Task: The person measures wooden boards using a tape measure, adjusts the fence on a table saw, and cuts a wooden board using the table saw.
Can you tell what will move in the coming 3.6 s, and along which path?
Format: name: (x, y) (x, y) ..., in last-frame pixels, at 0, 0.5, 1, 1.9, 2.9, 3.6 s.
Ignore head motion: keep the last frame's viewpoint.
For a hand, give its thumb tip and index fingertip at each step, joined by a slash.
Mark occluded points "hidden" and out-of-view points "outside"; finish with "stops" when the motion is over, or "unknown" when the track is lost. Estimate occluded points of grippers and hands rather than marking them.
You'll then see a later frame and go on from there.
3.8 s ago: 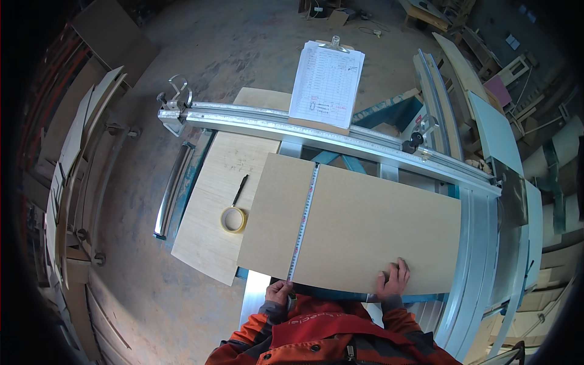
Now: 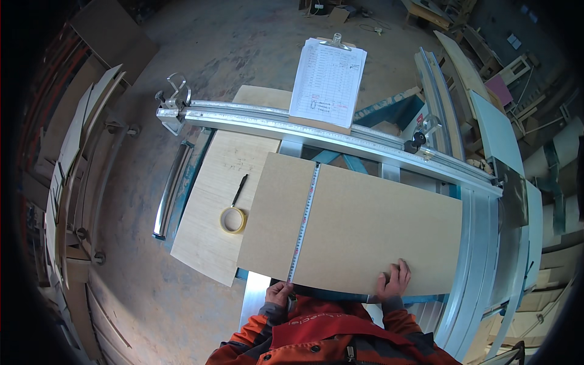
tape measure: (303, 224) (303, 224) (303, 225) (300, 170) (306, 166) (305, 165)
left hand: (290, 284)/(293, 290) (290, 284)/(293, 290) (290, 284)/(293, 290) (293, 216)/(296, 220) (297, 211)/(300, 216) (297, 211)/(300, 215)

